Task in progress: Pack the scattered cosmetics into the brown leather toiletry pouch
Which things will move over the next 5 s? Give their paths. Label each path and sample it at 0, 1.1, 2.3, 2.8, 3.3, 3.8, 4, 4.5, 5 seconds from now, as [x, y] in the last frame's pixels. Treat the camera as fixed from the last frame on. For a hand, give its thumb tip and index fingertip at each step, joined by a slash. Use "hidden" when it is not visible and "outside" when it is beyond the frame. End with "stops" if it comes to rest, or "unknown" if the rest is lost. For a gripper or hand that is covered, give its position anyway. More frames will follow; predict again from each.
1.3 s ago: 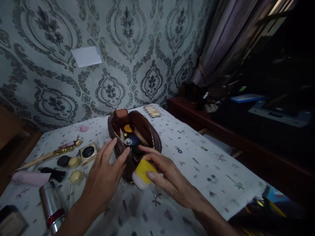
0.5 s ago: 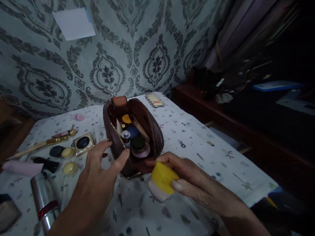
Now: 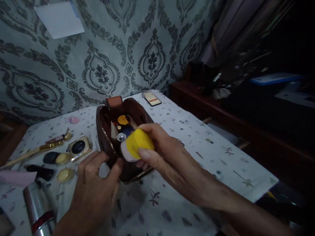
white jar with bright yellow lid: [136, 146] [126, 155] hidden [124, 159] [124, 159] hidden hidden hidden hidden
left hand: [110, 169]/[121, 159] [110, 167]/[122, 160] [107, 170]/[120, 162] [108, 169]/[121, 162] [109, 175]/[123, 162] [77, 184]/[82, 168] [61, 181]/[56, 168] [61, 182]/[58, 170] [47, 192]/[55, 171]
right hand: [137, 148]/[133, 137] [128, 166]/[127, 163] [129, 160]/[126, 160] [131, 195]/[137, 182] unknown

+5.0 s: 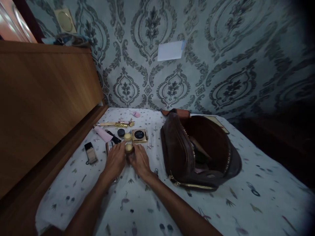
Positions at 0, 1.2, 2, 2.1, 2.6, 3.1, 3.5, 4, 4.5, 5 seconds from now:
small jar with pale yellow lid: [129, 149] [129, 146] [164, 146] [190, 144] [221, 141] [212, 151] [209, 146] [202, 135] [194, 140] [195, 139]
left hand: [121, 152]/[127, 143] [130, 151]/[129, 142] [143, 156]/[144, 149] [155, 162]/[163, 157] [197, 183]/[219, 170] [206, 192]/[216, 188] [201, 195]/[214, 188] [197, 191]/[213, 188] [197, 189]/[212, 186] [195, 191]/[211, 186]
right hand: [131, 156]/[131, 146] [133, 146]/[131, 145] [166, 153]/[163, 138] [196, 149]/[188, 135] [226, 142]/[219, 137] [213, 157]/[211, 148] [211, 150]/[209, 147] [207, 135]/[201, 135] [196, 141]/[194, 138] [199, 141]/[192, 136]

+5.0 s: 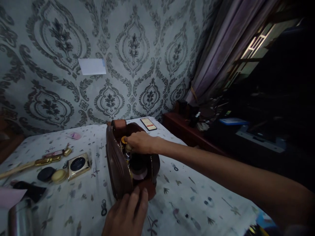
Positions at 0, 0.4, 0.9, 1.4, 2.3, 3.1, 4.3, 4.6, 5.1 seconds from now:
small jar with pale yellow lid: [128, 147] [131, 148] [132, 150] hidden hidden hidden hidden [135, 145] [135, 145]
left hand: [133, 205]/[144, 190] [128, 200]/[140, 187] [128, 197]/[140, 186] [124, 204]/[139, 187] [122, 206]/[139, 187] [120, 206]/[139, 186] [119, 210]/[138, 185] [122, 212]/[138, 190] unknown
right hand: [132, 148]/[127, 144] [138, 143]/[134, 142] [137, 148]/[134, 148] unknown

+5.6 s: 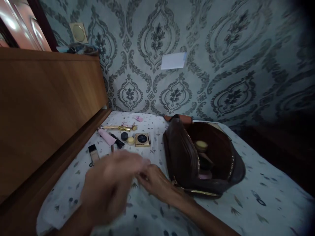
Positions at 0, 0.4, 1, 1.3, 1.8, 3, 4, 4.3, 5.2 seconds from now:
small jar with pale yellow lid: [131, 140] [131, 140] [129, 141] [129, 144] [132, 152] [220, 143] [208, 149] [209, 147] [212, 134]

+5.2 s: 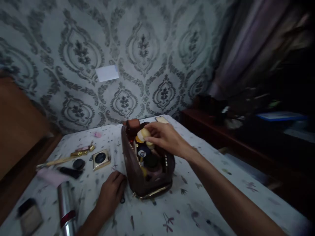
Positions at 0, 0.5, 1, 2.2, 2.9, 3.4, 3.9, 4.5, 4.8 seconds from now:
small jar with pale yellow lid: [143, 135] [140, 134] [142, 138] [136, 130] hidden hidden hidden [143, 146] [143, 146]
left hand: [124, 180]/[127, 181] [120, 180]/[124, 182] [116, 162]/[121, 155] [139, 131]/[143, 128] [148, 147]/[145, 143] [148, 149]/[145, 144] [149, 148]/[145, 143] [145, 138]/[142, 138] [144, 150]/[142, 147]
right hand: [145, 138]/[143, 131] [138, 136]/[138, 132] [145, 140]/[141, 130] [166, 175]/[160, 171] [168, 178]/[163, 173] [169, 178]/[163, 173] [168, 179]/[162, 175] [163, 178]/[158, 171] [159, 175]/[154, 167]

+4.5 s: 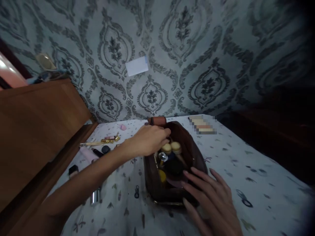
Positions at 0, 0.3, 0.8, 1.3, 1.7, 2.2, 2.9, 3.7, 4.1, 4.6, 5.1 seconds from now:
pale pink cosmetic tube: [88, 154] [88, 154] [88, 154] [88, 154] [86, 155] [81, 153] [72, 148] [77, 174] [81, 176] stops
black cosmetic tube: [98, 153] [98, 153] [98, 153] [98, 153] [98, 153] [98, 153] [98, 153] [98, 153] [98, 153] [98, 156] [88, 144]
left hand: [168, 140]/[165, 139] [165, 154]/[162, 150] [131, 176]/[133, 161] [92, 156]/[96, 153] [77, 154]/[81, 149] unknown
right hand: [186, 194]/[180, 184] [181, 189]/[174, 177] [147, 189]/[140, 179] [121, 197]/[112, 196] [125, 187]/[120, 182] [126, 191]/[120, 188] [124, 187]/[119, 188] [124, 186]/[119, 188] [124, 187]/[119, 188] [124, 191]/[119, 191] [126, 188]/[119, 188]

